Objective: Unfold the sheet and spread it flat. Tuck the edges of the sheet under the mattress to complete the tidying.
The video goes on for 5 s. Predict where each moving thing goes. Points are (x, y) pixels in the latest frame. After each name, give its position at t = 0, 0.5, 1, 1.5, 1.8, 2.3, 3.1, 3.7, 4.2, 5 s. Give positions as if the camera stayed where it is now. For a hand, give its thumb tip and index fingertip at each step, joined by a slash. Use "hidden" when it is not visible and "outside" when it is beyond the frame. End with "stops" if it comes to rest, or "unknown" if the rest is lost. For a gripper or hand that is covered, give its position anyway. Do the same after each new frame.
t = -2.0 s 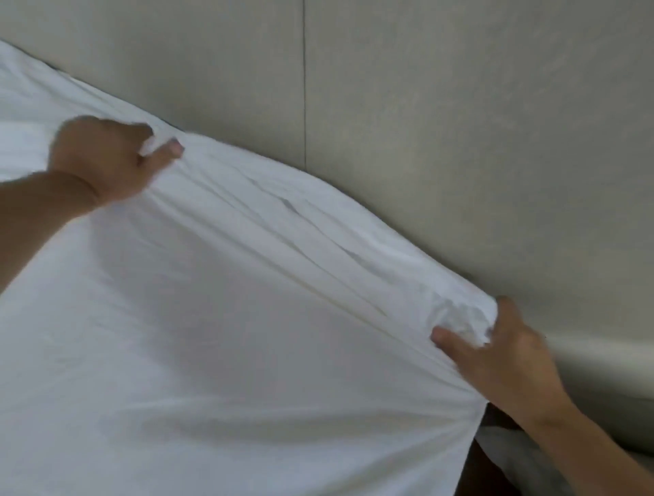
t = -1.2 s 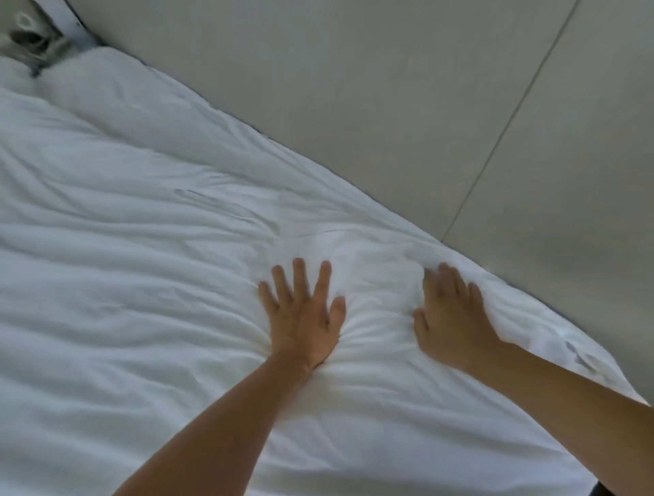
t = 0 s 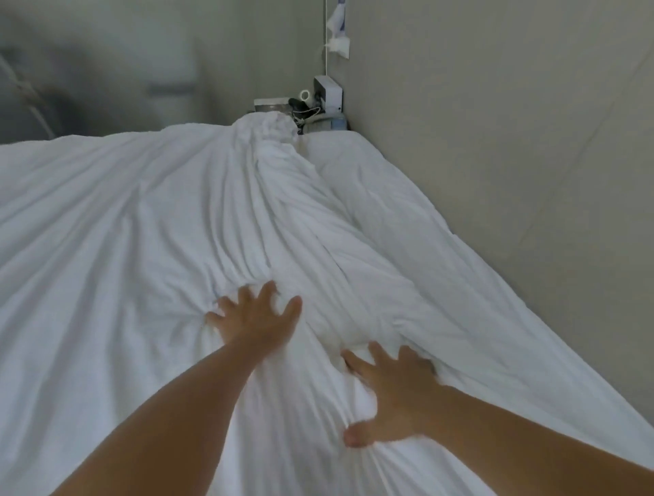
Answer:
white sheet (duvet cover): (225, 317) (256, 256) (260, 243) (249, 240) (250, 244) (234, 315) outside outside hidden hidden
left hand: (297, 295)/(273, 284) (285, 294)/(267, 278) (284, 298)/(265, 280) (288, 287)/(271, 275) (285, 289)/(270, 277) (281, 299)/(267, 275) outside unknown
right hand: (345, 440)/(346, 346) (315, 235)/(306, 204) (345, 195)/(366, 180) (379, 213)/(389, 221) (345, 246)/(354, 220) (337, 313)/(354, 281) outside outside unknown

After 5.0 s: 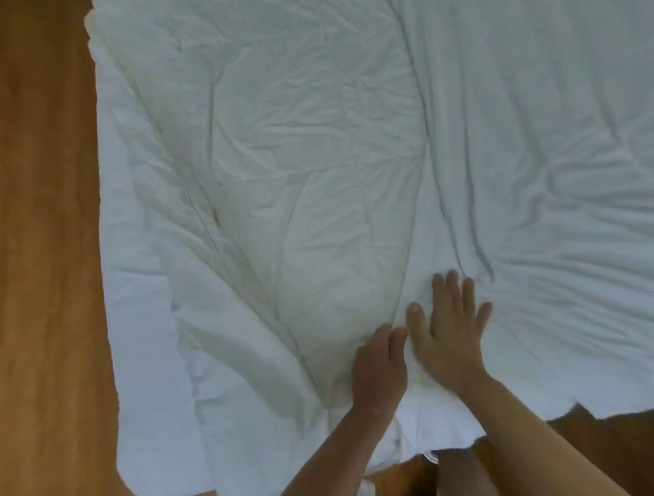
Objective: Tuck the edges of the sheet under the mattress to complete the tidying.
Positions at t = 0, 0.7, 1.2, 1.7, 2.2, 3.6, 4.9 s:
white sheet (duvet cover): (521, 205) (502, 272) (354, 340) (359, 237) (313, 269) (186, 320) (165, 383)
off-white quilted duvet: (276, 194) (276, 194) (276, 194) (209, 248) (170, 330) outside outside
left hand: (400, 324)/(403, 348) (253, 451)/(272, 454) outside outside outside outside outside
right hand: (421, 306)/(442, 280) outside/(369, 491) outside outside outside outside outside

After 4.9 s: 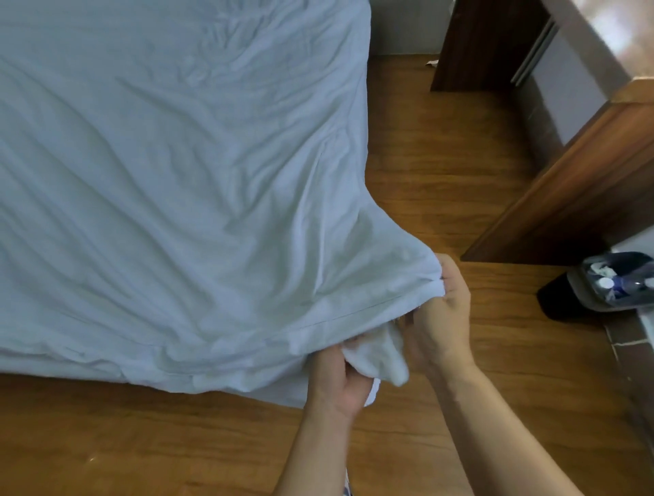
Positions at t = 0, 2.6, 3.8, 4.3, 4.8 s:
white sheet (duvet cover): (194, 174) (96, 154) outside outside outside
off-white quilted duvet: (373, 356) outside stops
left hand: (359, 312)/(370, 300) (196, 390)/(199, 403) outside outside outside
right hand: (407, 283)/(412, 272) (209, 297)/(207, 308) outside outside outside

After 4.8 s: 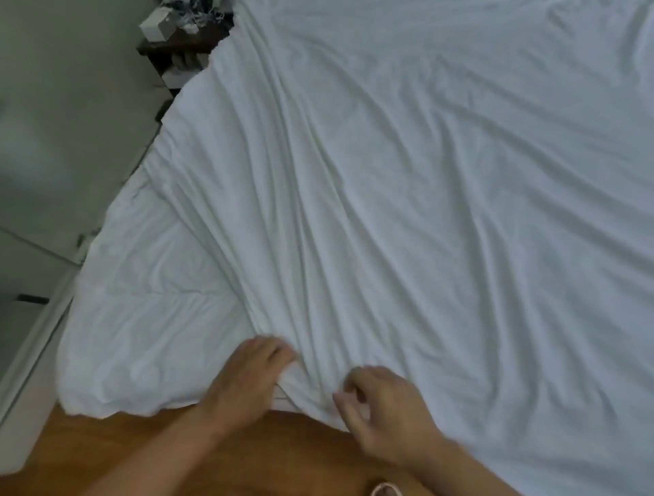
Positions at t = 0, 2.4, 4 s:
white sheet (duvet cover): (429, 215) (162, 153) (164, 246)
off-white quilted duvet: (153, 307) (250, 231) hidden
left hand: (289, 381)/(297, 375) (130, 194)/(140, 204) (66, 312)/(56, 317)
right hand: (335, 409)/(351, 406) (47, 244)/(48, 240) (51, 399)/(30, 393)

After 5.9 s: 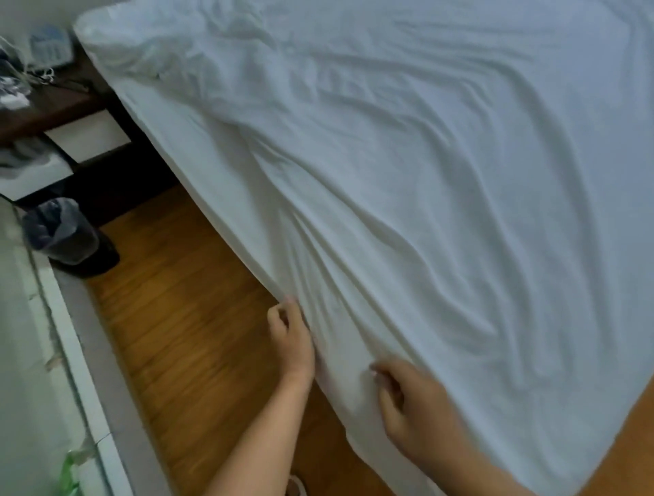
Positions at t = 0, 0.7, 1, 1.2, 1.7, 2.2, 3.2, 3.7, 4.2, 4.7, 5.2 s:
white sheet (duvet cover): (439, 194) (335, 58) (315, 21) (289, 7) outside outside outside outside outside outside outside
left hand: (289, 300)/(295, 306) (239, 164)/(245, 175) (233, 87)/(228, 87) (210, 65)/(200, 57) outside outside outside (82, 29)/(86, 22) (57, 20)/(75, 21) (48, 9)/outside (41, 24)/(45, 22)
right hand: (379, 380)/(371, 370) (268, 229)/(281, 204) (236, 167)/(259, 175) (244, 147)/(270, 141) (158, 57)/(199, 52) (156, 79)/(162, 79) outside/(111, 4) (119, 15)/(137, 10) outside/(72, 4) outside outside

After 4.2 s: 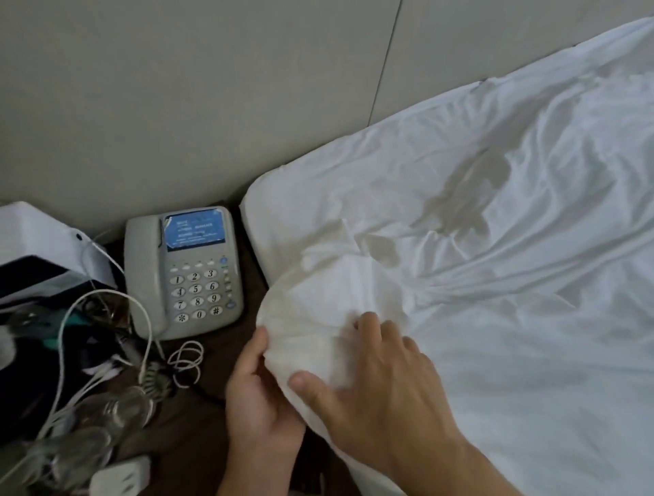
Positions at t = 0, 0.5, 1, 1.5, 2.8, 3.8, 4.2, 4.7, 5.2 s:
white sheet (duvet cover): (501, 307) (571, 376) (556, 364) (513, 341) (501, 366) (481, 359) (494, 326) (502, 335) (460, 301)
left hand: (274, 328)/(310, 314) (301, 398)/(311, 412) (252, 391)/(263, 385) (278, 431)/(298, 428) (270, 442)/(266, 455) (294, 333)/(290, 337) (283, 326)/(302, 315) (349, 331)/(332, 309) (346, 383)/(313, 375)
right hand: (285, 380)/(344, 333) (394, 363)/(395, 351) (390, 389)/(393, 346) (353, 418)/(356, 339) (390, 321)/(347, 326) (355, 319)/(366, 305) (466, 240)/(460, 230) (336, 271)/(362, 254) (274, 208)/(305, 192)

